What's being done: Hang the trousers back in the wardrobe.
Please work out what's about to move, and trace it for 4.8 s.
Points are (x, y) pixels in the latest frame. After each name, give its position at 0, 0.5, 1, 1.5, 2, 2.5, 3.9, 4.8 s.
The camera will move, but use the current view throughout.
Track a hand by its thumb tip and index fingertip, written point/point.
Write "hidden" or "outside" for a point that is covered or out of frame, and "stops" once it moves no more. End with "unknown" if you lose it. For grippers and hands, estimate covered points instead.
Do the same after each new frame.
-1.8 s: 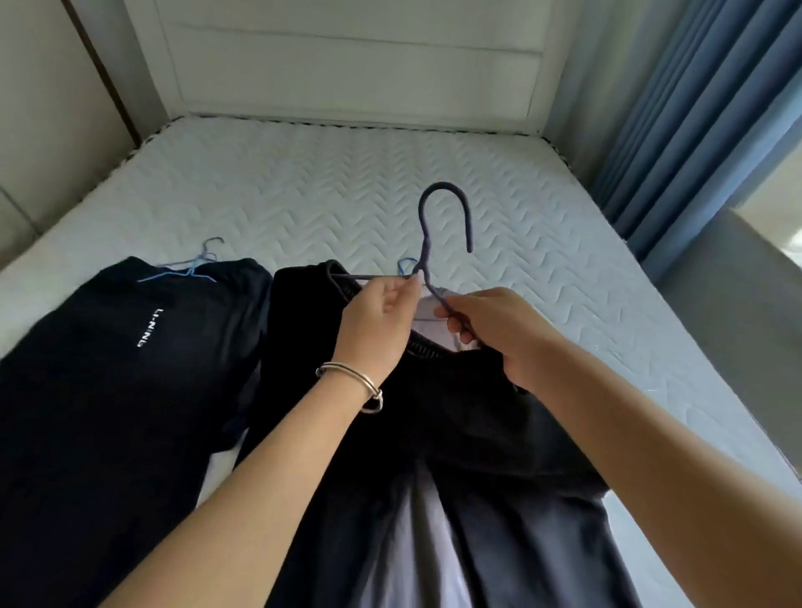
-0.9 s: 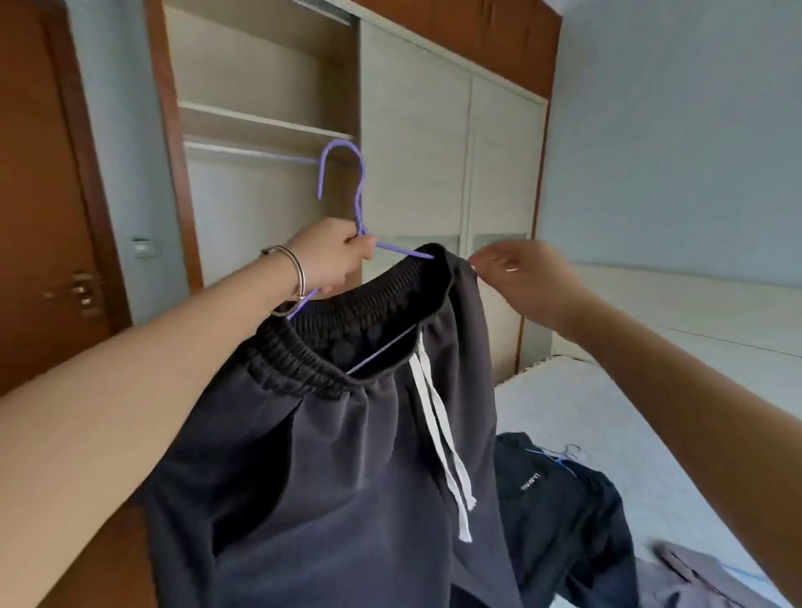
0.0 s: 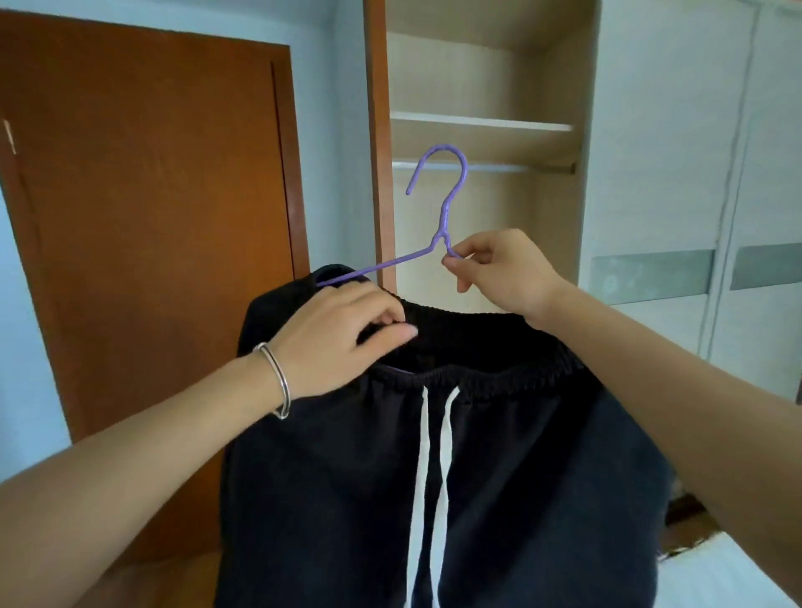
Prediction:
black drawstring trousers on purple hanger: (439, 483) (427, 379) (453, 333) (502, 303) (480, 253) (460, 232) (412, 271) (406, 284)
left hand: (421, 328)/(410, 317) (388, 293)/(392, 292) (416, 246)/(424, 243) (504, 221)/(510, 223) (476, 188)/(472, 193) (449, 175)/(444, 173) (424, 346)/(419, 333) (416, 371)/(414, 374)
right hand: (447, 253)/(443, 265) (430, 239)/(428, 247) (456, 237)/(458, 244) (494, 231)/(497, 227) (490, 210)/(487, 222) (468, 191)/(470, 202) (421, 327)/(419, 330) (419, 349)/(423, 350)

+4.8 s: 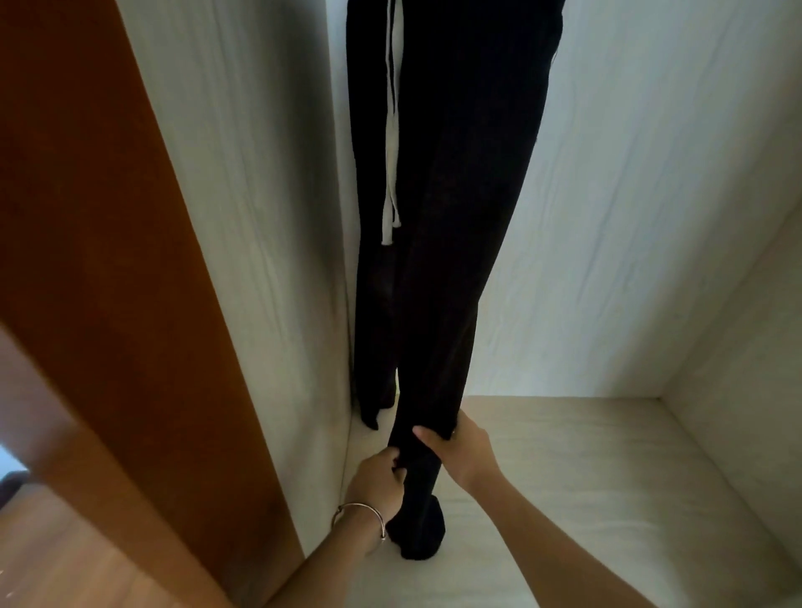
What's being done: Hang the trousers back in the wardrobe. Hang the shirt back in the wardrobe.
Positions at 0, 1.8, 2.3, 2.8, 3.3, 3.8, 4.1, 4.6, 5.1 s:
right hand: (414, 425)/(432, 411) outside unknown

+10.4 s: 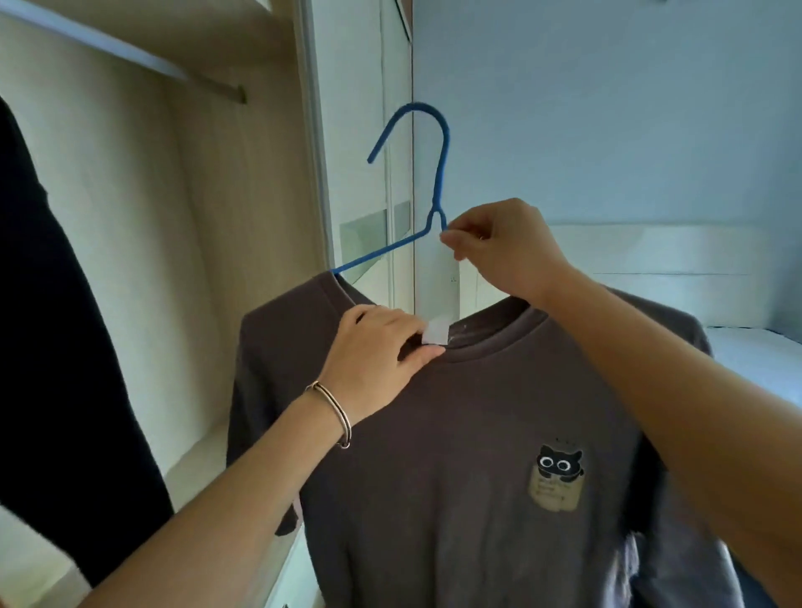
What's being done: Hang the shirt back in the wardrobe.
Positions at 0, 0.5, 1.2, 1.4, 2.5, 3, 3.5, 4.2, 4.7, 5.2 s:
grey cat-print T-shirt on blue hanger: (470, 495) (387, 354) (260, 250) (210, 237) (210, 263) (211, 248) (207, 281) (214, 314) hidden hidden
left hand: (444, 342)/(424, 330) (343, 174)/(345, 167) (182, 111)/(183, 128) (141, 85)/(135, 90) (199, 126)/(203, 127) (247, 237)/(232, 230) (299, 337)/(266, 351) (290, 510)/(299, 502) unknown
right hand: (445, 223)/(438, 233) (358, 177)/(356, 188) (286, 151)/(280, 164) (238, 135)/(237, 145) (227, 148)/(218, 151) (258, 246)/(263, 239) (270, 325)/(279, 323) (309, 429)/(305, 430) unknown

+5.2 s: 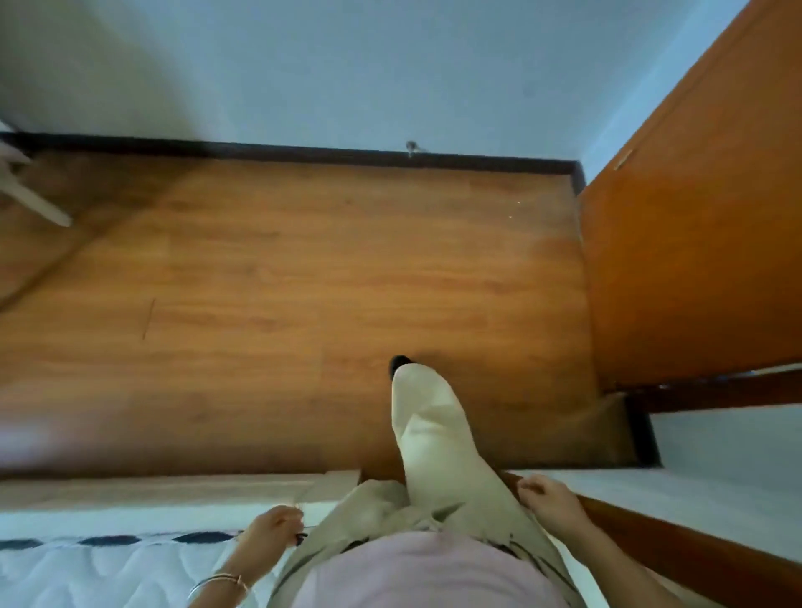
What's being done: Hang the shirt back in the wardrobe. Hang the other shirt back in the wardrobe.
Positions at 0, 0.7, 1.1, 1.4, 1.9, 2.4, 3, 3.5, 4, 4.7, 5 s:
left hand: (300, 529)/(302, 531) (250, 461)/(259, 454) (68, 464)/(82, 456) outside outside (12, 561)/outside outside outside outside unknown
right hand: (519, 492)/(511, 502) (333, 225)/(337, 233) (69, 253)/(72, 260) (31, 252)/(21, 249) outside outside outside outside outside unknown

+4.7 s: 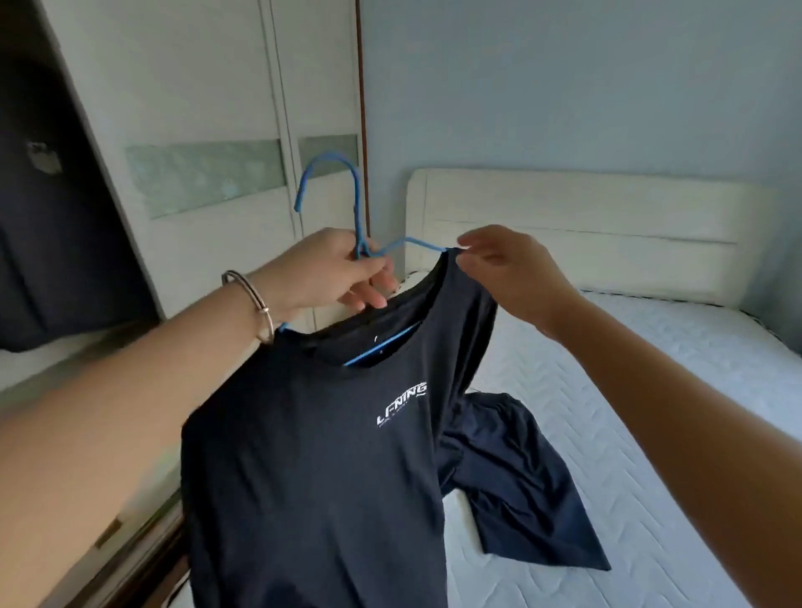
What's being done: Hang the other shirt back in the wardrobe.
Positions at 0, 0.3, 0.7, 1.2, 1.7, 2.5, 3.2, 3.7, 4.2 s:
black Li-Ning T-shirt on blue hanger: (332, 470) (273, 522) (132, 533) outside outside outside (36, 314) (136, 248) (17, 197)
left hand: (383, 260)/(392, 273) (193, 115)/(184, 133) unknown
right hand: (460, 257)/(451, 242) (278, 103)/(279, 133) outside unknown

